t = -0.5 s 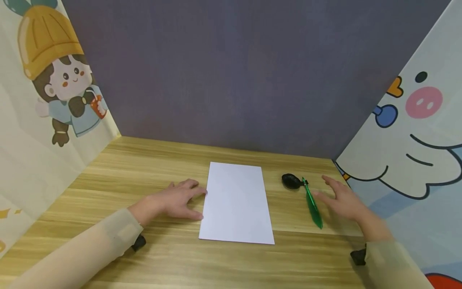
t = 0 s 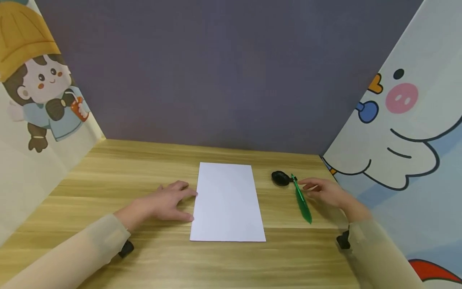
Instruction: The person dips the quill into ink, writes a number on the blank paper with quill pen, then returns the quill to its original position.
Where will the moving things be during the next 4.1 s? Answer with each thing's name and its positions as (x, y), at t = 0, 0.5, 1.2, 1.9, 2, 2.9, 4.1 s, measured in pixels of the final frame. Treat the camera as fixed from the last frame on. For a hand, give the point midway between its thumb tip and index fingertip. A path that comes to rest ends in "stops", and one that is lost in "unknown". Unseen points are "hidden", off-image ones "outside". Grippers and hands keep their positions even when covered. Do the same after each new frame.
green feather quill pen: (302, 199) (302, 200) (302, 200) (303, 198) (303, 198) (310, 174) (320, 164)
right hand: (306, 190) (301, 189) (300, 189) (306, 188) (306, 187) (303, 178) (305, 171)

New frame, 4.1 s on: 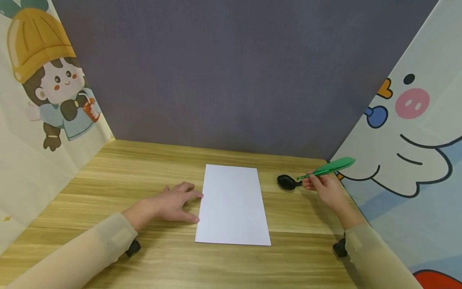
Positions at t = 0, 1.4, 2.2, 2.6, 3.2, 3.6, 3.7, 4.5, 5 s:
green feather quill pen: (327, 169) (316, 170) (316, 170) (315, 169) (297, 166) (285, 166) (283, 166) (270, 161) (267, 161)
right hand: (312, 175) (302, 178) (301, 178) (298, 177) (281, 176) (271, 176) (269, 176) (258, 169) (255, 169)

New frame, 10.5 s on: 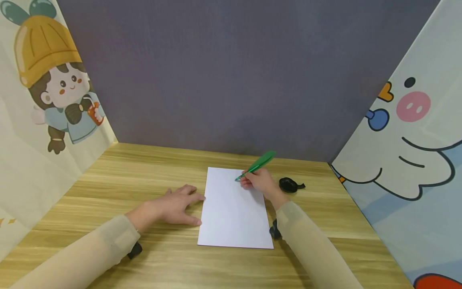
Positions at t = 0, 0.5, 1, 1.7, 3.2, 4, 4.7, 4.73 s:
green feather quill pen: (256, 165) (255, 165) (254, 165) (252, 166) (247, 171) (246, 174) stops
right hand: (246, 174) (245, 175) (243, 176) (241, 178) (236, 183) (235, 187) (234, 191) (234, 191)

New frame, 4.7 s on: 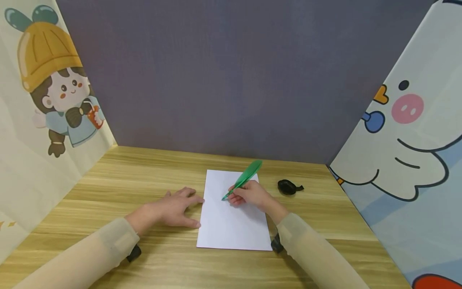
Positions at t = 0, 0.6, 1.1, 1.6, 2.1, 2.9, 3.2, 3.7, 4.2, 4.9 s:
green feather quill pen: (243, 178) (242, 182) (242, 184) (242, 187) (242, 188) (245, 191) (247, 193) (250, 195) (255, 197) (259, 197)
right hand: (233, 193) (232, 197) (232, 200) (233, 204) (233, 205) (236, 208) (238, 210) (242, 212) (247, 214) (251, 215)

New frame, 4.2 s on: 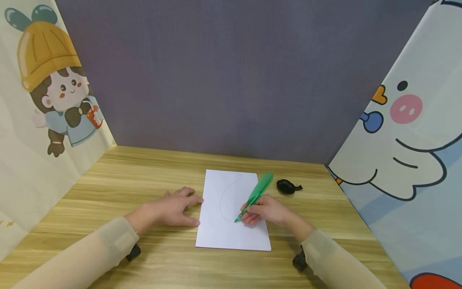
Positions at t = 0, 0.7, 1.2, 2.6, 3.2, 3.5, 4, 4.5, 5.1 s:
green feather quill pen: (254, 197) (258, 197) (261, 198) (267, 195) (270, 191) (271, 189) (272, 187) (272, 185) (272, 182)
right hand: (246, 214) (250, 215) (252, 215) (259, 212) (262, 208) (263, 207) (264, 203) (264, 199) (262, 196)

